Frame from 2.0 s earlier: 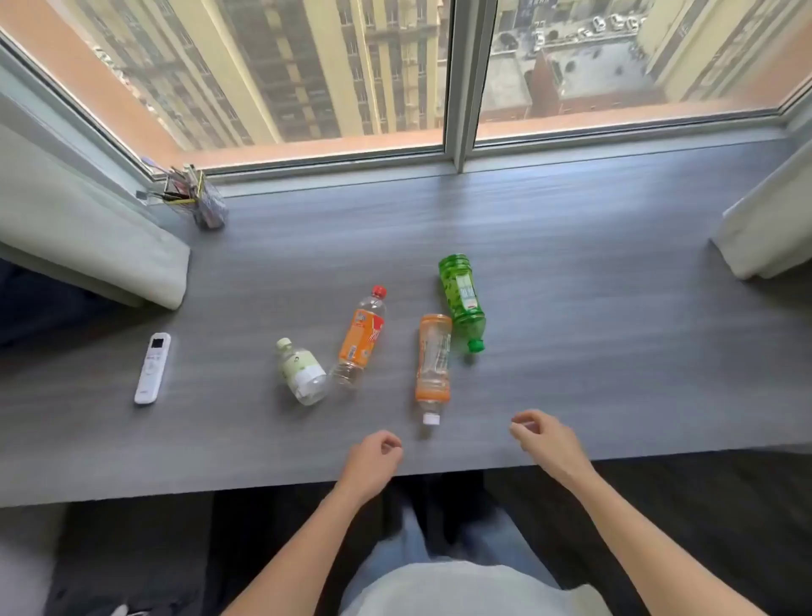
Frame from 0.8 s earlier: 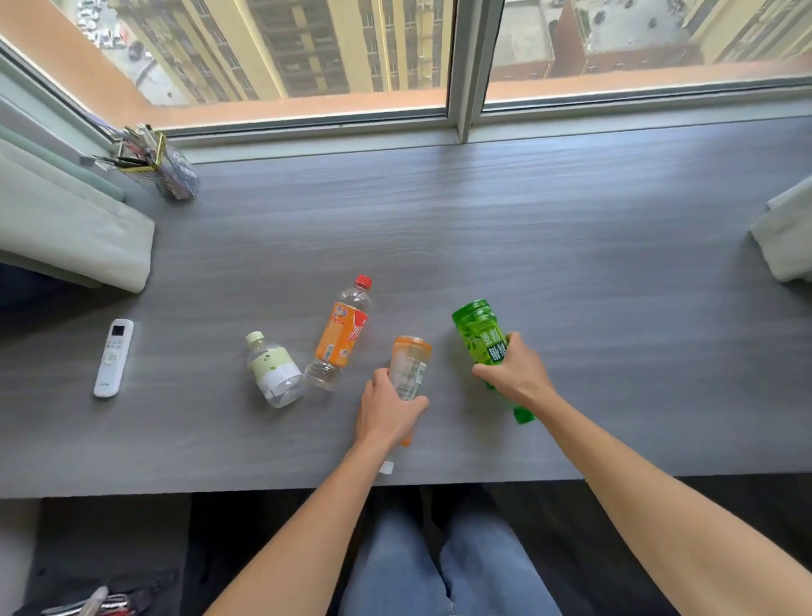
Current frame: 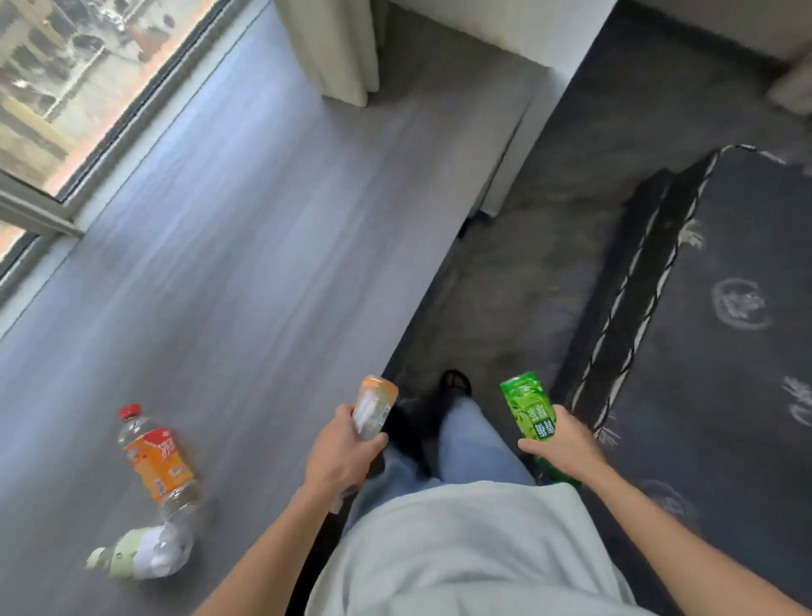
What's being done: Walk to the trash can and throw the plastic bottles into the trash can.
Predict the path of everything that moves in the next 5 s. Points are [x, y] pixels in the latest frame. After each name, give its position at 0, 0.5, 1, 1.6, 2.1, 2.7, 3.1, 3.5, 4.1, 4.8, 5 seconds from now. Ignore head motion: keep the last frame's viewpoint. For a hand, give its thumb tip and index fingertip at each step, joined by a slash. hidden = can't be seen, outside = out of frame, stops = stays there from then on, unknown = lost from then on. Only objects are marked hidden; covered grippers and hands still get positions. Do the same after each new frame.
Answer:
green plastic bottle: [537, 422] [660, 443] [744, 263] [802, 209] outside outside outside outside outside outside outside
pale orange bottle with white cap: [364, 429] [511, 317] [519, 263] [666, 102] [682, 55] outside outside outside outside outside outside
left hand: [384, 436]/[362, 419] [527, 330]/[501, 312] [530, 276]/[504, 267] [681, 110]/[647, 111] [691, 68]/[656, 66] outside outside outside outside outside outside
right hand: [519, 445]/[540, 425] [630, 473]/[640, 471] [698, 281]/[706, 283] [758, 249]/[766, 249] outside outside outside outside outside outside outside

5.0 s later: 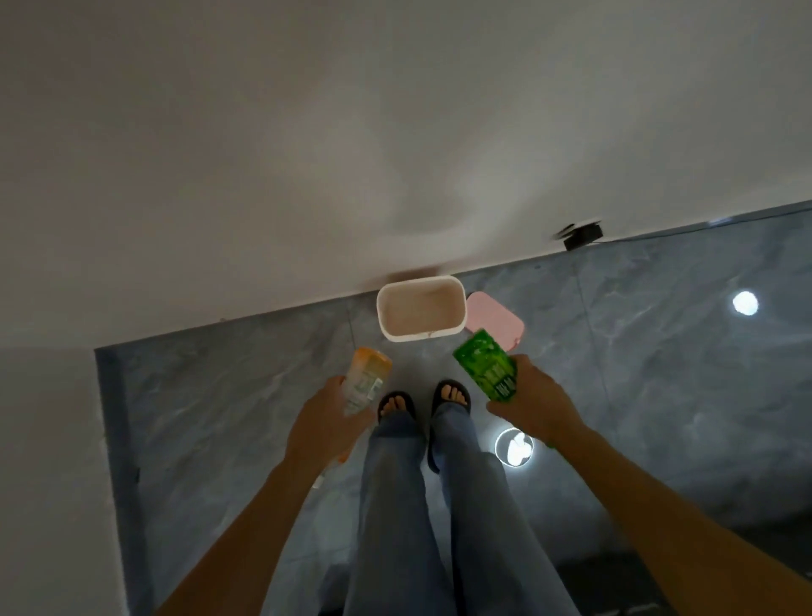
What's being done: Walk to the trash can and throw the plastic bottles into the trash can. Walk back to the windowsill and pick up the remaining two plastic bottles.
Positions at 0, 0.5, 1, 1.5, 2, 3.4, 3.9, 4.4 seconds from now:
green plastic bottle: [497, 376] [425, 311] [450, 309] [416, 309] stops
pale orange bottle with white cap: [354, 401] [380, 307] [415, 296] [415, 297] [430, 308] [420, 323] stops
left hand: [375, 406]/[352, 385] [393, 315]/[382, 301] [420, 306]/[411, 279] [420, 307]/[411, 277] [430, 317]/[432, 292] [340, 467]/[345, 472] [305, 576]/[309, 559] outside
right hand: [484, 405]/[504, 372] [432, 325]/[425, 301] [423, 317]/[418, 304] [426, 319]/[424, 318] [442, 346]/[435, 336] [542, 504]/[532, 501] [596, 507]/[582, 504] [379, 471]/[397, 468]

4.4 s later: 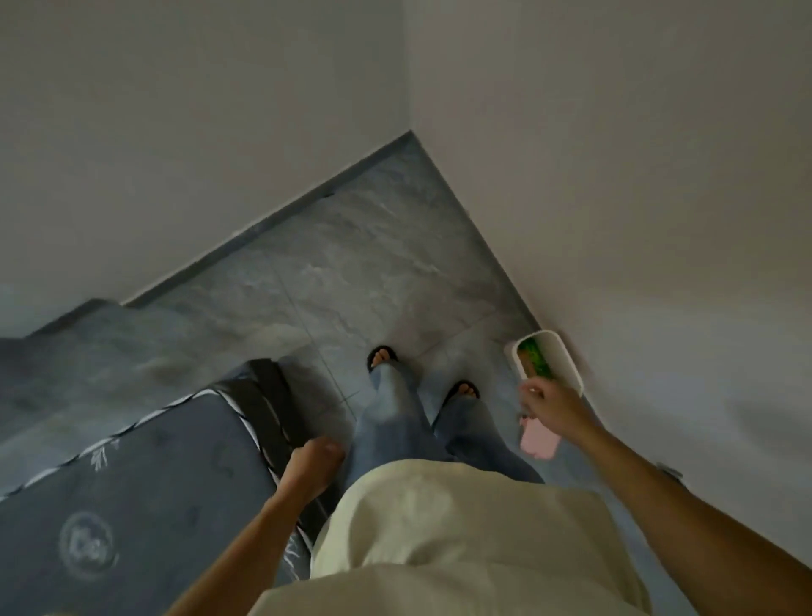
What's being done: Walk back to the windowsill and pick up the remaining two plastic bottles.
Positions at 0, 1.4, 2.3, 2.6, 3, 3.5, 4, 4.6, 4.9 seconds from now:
left hand: [330, 459]/[339, 461] [148, 385]/[163, 381] outside outside outside outside outside outside outside
right hand: [525, 393]/[524, 402] [179, 206]/[193, 213] unknown

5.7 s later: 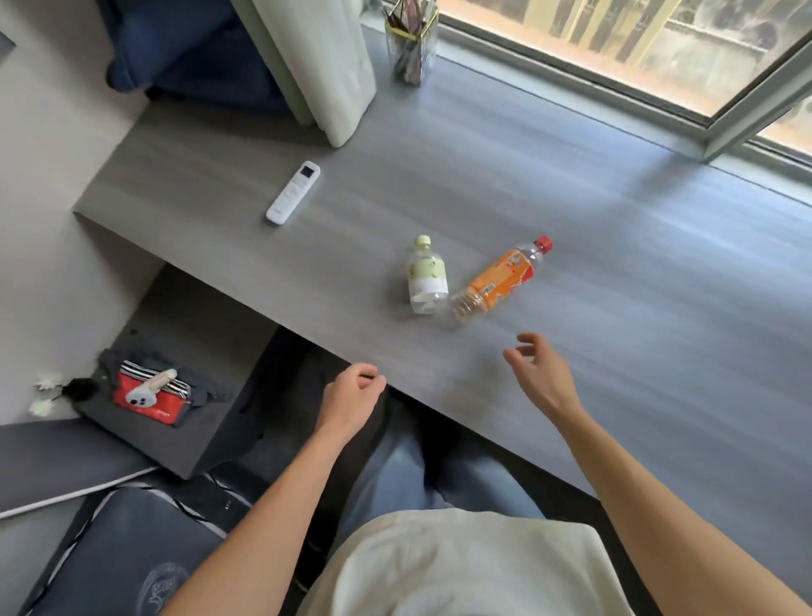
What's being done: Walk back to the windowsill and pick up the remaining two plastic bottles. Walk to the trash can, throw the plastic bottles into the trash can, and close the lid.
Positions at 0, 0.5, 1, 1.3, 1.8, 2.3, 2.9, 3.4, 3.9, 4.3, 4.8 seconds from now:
orange-label bottle with red cap: [500, 279] [503, 277] [518, 324] [527, 391] [503, 597] outside outside outside outside outside outside
small bottle with pale green label: [426, 277] [429, 272] [414, 307] [395, 348] [448, 412] [561, 541] [624, 565] outside outside outside outside
left hand: [382, 380]/[379, 376] [456, 272]/[406, 265] [437, 321]/[407, 305] [412, 367]/[391, 341] [444, 441]/[446, 409] [546, 571]/[562, 539] [618, 600]/[625, 558] outside outside outside outside
right hand: [508, 348]/[517, 339] [475, 266]/[519, 284] [498, 344]/[515, 336] [498, 399]/[530, 385] [479, 586]/[507, 599] outside outside unknown

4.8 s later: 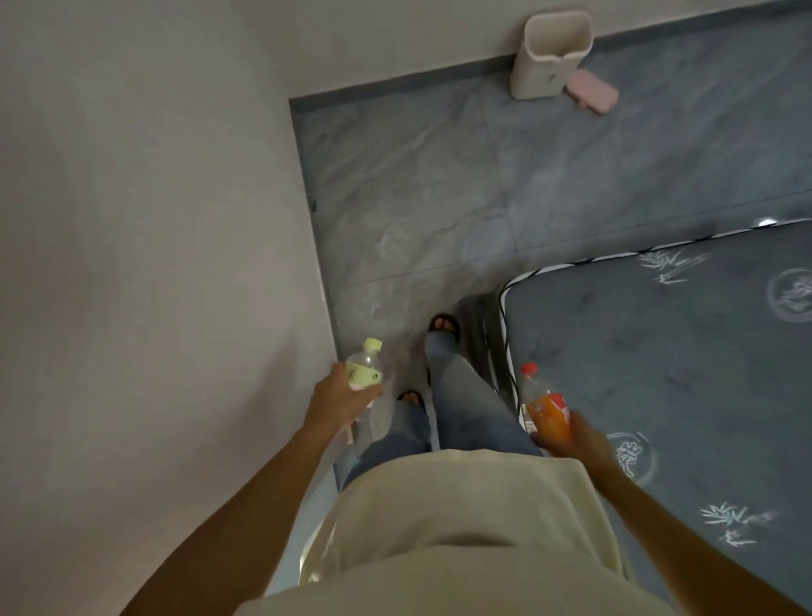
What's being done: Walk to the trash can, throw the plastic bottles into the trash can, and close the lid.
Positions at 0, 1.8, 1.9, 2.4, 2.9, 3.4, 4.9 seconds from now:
orange-label bottle with red cap: [549, 415] [646, 77] [659, 45] outside outside [580, 9] [550, 49]
small bottle with pale green label: [363, 376] outside outside outside outside [548, 1] [545, 65]
left hand: [384, 389]/[357, 374] outside outside outside outside outside [551, 68]/[550, 49]
right hand: [527, 430]/[552, 421] [626, 73]/[641, 99] [641, 35]/[659, 64] outside outside [573, 16]/[583, 9] [567, 51]/[586, 41]

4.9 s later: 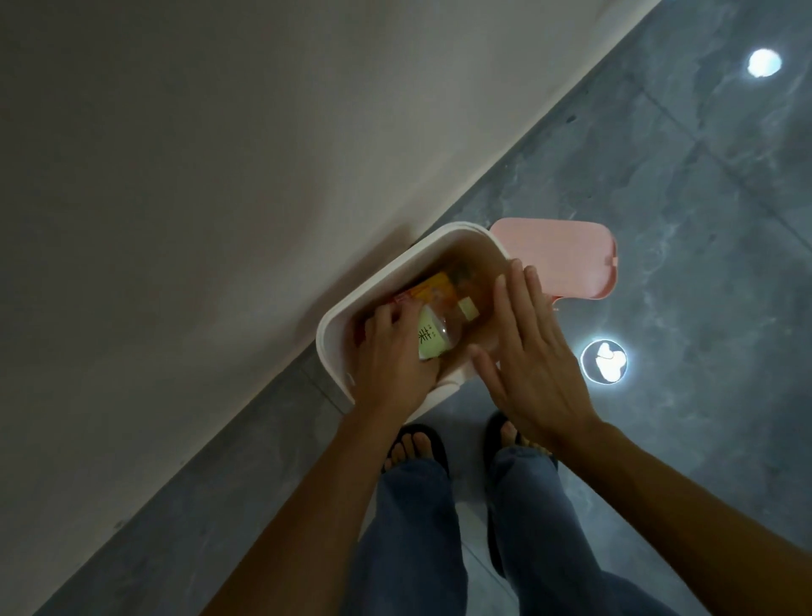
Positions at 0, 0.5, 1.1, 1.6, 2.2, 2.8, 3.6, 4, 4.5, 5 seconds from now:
pink trash can lid: [556, 258] [556, 258] [556, 258] [556, 258] [618, 278] [581, 217] [422, 320] [428, 322] [420, 320] [419, 316]
left hand: [451, 355]/[418, 302] [451, 354]/[427, 309] [534, 347]/[535, 321] [561, 315]/[556, 285] [618, 335]/[615, 319] [584, 346]/[576, 369] [465, 385]/[466, 389] [483, 377]/[484, 380] [470, 375]/[468, 374] [469, 370]/[473, 379]
right hand: [475, 344]/[509, 281] [478, 341]/[504, 282] [596, 354]/[591, 315] [602, 327]/[608, 287] [691, 309]/[684, 304] [677, 257]/[726, 118] [510, 288]/[509, 256] [520, 286]/[516, 253] [519, 281]/[517, 259] [514, 286]/[518, 266]

